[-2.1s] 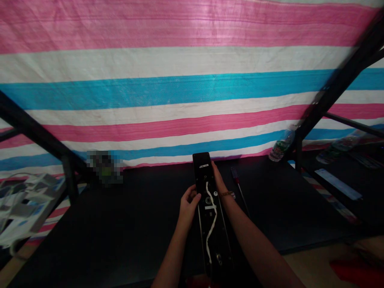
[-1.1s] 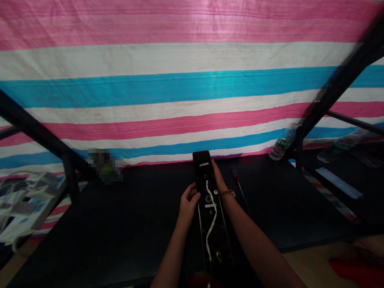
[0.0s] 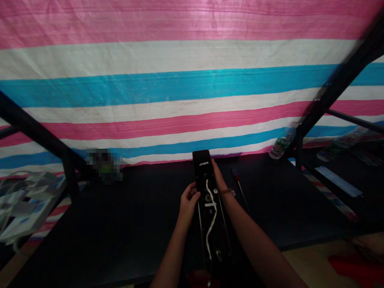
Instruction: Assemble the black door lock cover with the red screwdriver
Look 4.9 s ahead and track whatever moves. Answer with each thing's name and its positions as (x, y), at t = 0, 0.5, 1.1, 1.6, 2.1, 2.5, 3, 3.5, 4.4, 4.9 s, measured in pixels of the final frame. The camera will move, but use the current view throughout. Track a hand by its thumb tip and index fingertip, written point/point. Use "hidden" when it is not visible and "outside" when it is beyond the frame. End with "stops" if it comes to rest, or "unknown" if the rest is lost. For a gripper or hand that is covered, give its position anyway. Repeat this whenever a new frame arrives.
red screwdriver with translucent purple handle: (238, 179) (238, 179) (238, 179) (238, 179) (237, 182) (239, 177) (225, 179) (233, 184) (220, 192) (219, 184)
right hand: (211, 158)/(203, 165) (212, 158)/(204, 165) (212, 158)/(204, 165) (211, 159)/(204, 166) (236, 180)/(241, 185) (237, 181)/(241, 189) (210, 185)/(207, 188) (213, 188)/(208, 190) (207, 194)/(201, 195) (207, 192)/(200, 192)

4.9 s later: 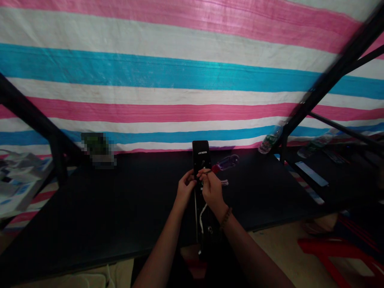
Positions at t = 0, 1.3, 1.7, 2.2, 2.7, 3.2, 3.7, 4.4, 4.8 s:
red screwdriver with translucent purple handle: (217, 168) (195, 168) (194, 169) (204, 165) (199, 173) (199, 165) (206, 160) (207, 160) (206, 165)
right hand: (204, 177)/(197, 176) (195, 177)/(190, 177) (193, 177)/(189, 179) (194, 176)/(189, 178) (193, 177)/(190, 175) (194, 176)/(190, 174) (198, 173)/(191, 168) (198, 173)/(193, 171) (196, 175)/(192, 176)

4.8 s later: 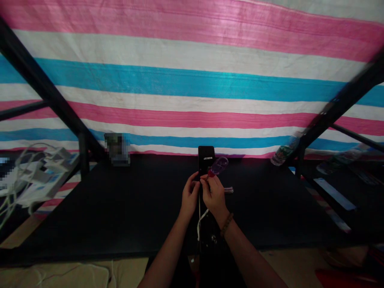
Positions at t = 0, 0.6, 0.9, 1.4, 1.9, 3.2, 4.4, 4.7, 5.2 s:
red screwdriver with translucent purple handle: (214, 171) (228, 168) (233, 167) (222, 166) (213, 171) (204, 174) (207, 169) (205, 167) (210, 174)
left hand: (200, 182)/(197, 174) (202, 185)/(203, 184) (203, 185)/(203, 185) (201, 186)/(202, 182) stops
right hand: (203, 180)/(199, 182) (210, 178)/(206, 179) (212, 176)/(209, 177) (207, 177)/(203, 179) (203, 180)/(199, 182) (201, 182)/(198, 178) (202, 180)/(198, 178) (203, 180)/(198, 176) (203, 181)/(198, 180)

